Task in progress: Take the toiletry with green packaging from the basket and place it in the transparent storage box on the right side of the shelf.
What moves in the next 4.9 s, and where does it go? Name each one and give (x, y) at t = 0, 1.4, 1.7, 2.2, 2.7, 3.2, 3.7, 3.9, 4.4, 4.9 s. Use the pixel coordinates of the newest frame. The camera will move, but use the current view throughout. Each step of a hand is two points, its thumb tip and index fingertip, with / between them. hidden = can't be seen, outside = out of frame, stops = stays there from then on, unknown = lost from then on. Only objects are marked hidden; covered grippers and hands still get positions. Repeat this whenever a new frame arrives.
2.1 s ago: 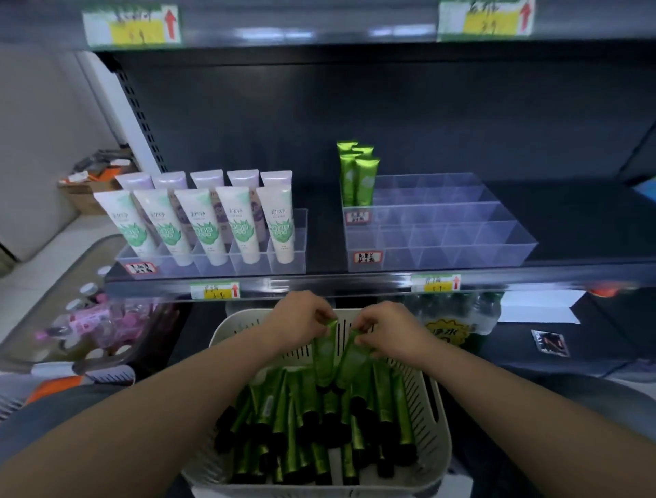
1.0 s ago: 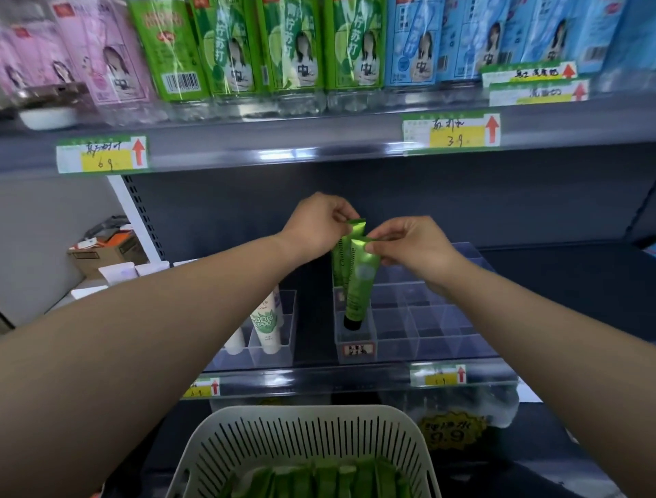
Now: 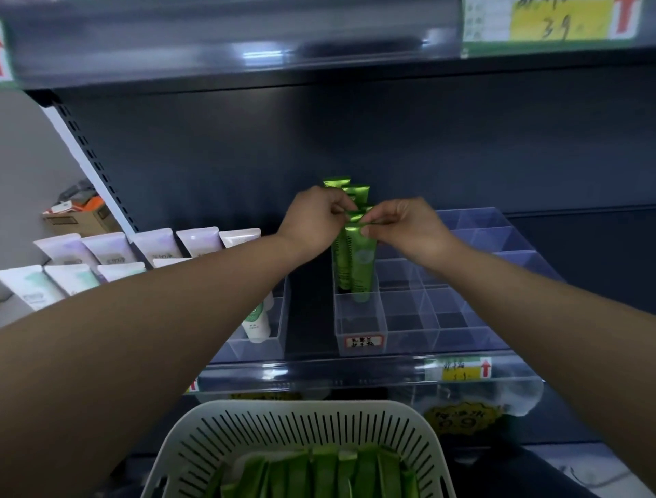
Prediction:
left hand: (341, 213)/(354, 209) (335, 305)/(326, 219) (310, 374)/(298, 277) (283, 489)/(273, 388) outside/(278, 468) (292, 486)/(292, 467) (307, 487)/(298, 464) outside/(302, 463) outside/(302, 455) outside/(303, 468)
right hand: (360, 231)/(359, 224) (332, 306)/(342, 220) (319, 386)/(330, 287) outside/(327, 401) outside/(342, 467) (332, 486)/(325, 485) (323, 477)/(326, 479) (317, 487)/(321, 471) outside/(315, 465) outside/(309, 474)

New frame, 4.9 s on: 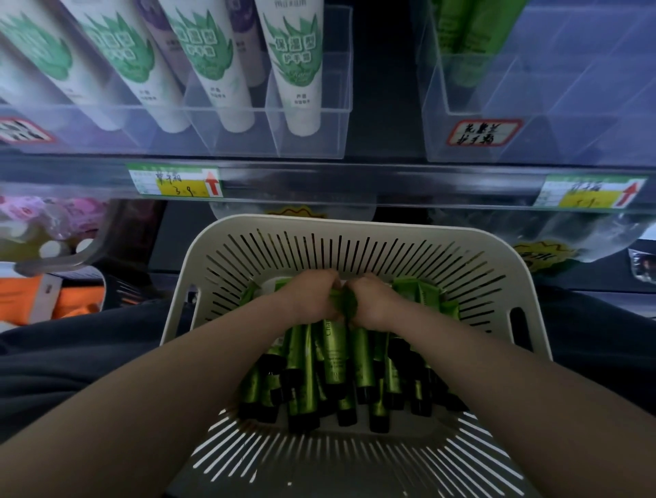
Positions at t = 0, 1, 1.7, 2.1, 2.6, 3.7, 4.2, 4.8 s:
green tube with black cap: (334, 351) (366, 356) outside outside outside outside outside hidden
green tube with black cap: (362, 355) (421, 370) outside outside outside outside outside hidden
left hand: (343, 317)/(340, 292) (370, 308)/(367, 281) outside/(655, 35) outside outside outside outside outside
right hand: (352, 321)/(342, 297) (422, 322)/(415, 310) outside outside outside outside outside outside

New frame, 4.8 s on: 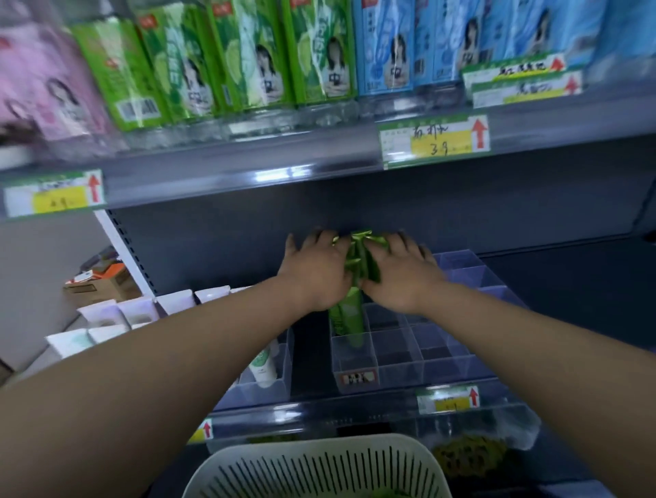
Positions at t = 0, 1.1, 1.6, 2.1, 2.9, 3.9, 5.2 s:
green tube with black cap: hidden outside outside outside outside outside (377, 483)
green tube with black cap: hidden hidden outside outside outside outside (417, 487)
left hand: (353, 268)/(349, 232) outside/(302, 432) outside outside outside outside (368, 384)/(374, 374)
right hand: (359, 276)/(364, 234) outside/(339, 450) outside outside outside outside (411, 419)/(408, 402)

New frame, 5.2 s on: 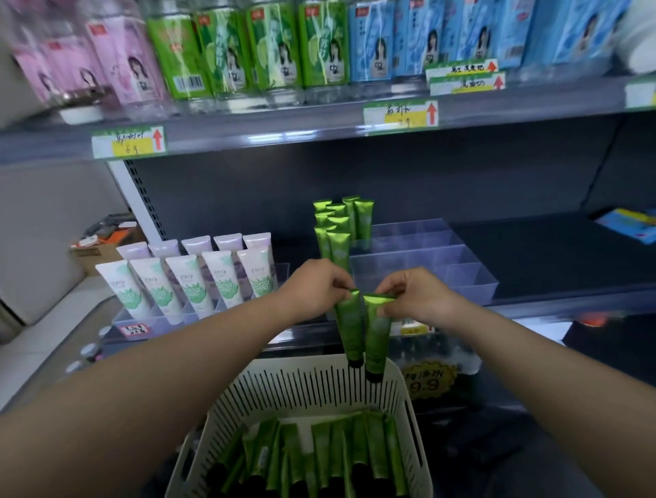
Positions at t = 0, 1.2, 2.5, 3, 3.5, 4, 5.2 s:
green tube with black cap: (351, 329) (362, 217) (356, 232) stops
green tube with black cap: (376, 338) (384, 220) (370, 235) stops
left hand: (350, 293)/(355, 289) (360, 179)/(369, 182) (353, 203)/(361, 206) (359, 226)/(361, 194) (345, 266)/(340, 224) (332, 357)/(323, 307) (351, 431)/(345, 430)
right hand: (378, 315)/(376, 302) (388, 202)/(384, 193) (371, 219)/(364, 206) (355, 237)/(360, 202) (342, 274)/(347, 228) (333, 367)/(341, 319) (376, 436)/(370, 428)

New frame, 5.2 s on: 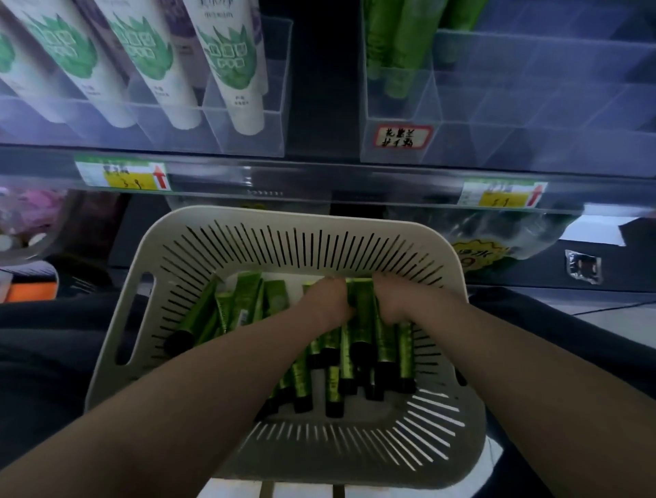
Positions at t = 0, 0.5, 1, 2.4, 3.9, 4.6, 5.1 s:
green tube with black cap: (330, 337) (331, 336) (338, 347) (461, 204) outside outside outside
green tube with black cap: (384, 339) (382, 340) (377, 349) (509, 253) outside (499, 11) (503, 3)
left hand: (355, 307)/(346, 303) (346, 307)/(341, 308) (334, 318)/(331, 316) (472, 127)/(478, 99) outside outside outside
right hand: (384, 315)/(376, 303) (382, 319)/(374, 284) (380, 320)/(385, 309) (519, 204)/(513, 172) outside outside outside

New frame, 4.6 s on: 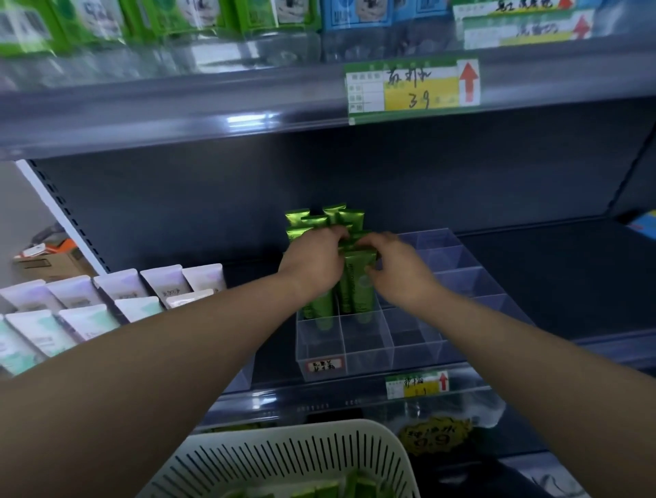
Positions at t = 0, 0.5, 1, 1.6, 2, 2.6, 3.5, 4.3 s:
left hand: (334, 251)/(348, 231) (331, 267)/(334, 224) (322, 326)/(315, 253) (288, 466)/(281, 375) outside/(285, 427) outside/(292, 491) outside/(306, 482) outside
right hand: (369, 266)/(354, 242) (358, 284)/(351, 230) (325, 341)/(327, 266) (301, 475)/(306, 379) outside/(312, 444) outside outside/(345, 480) outside/(336, 488)

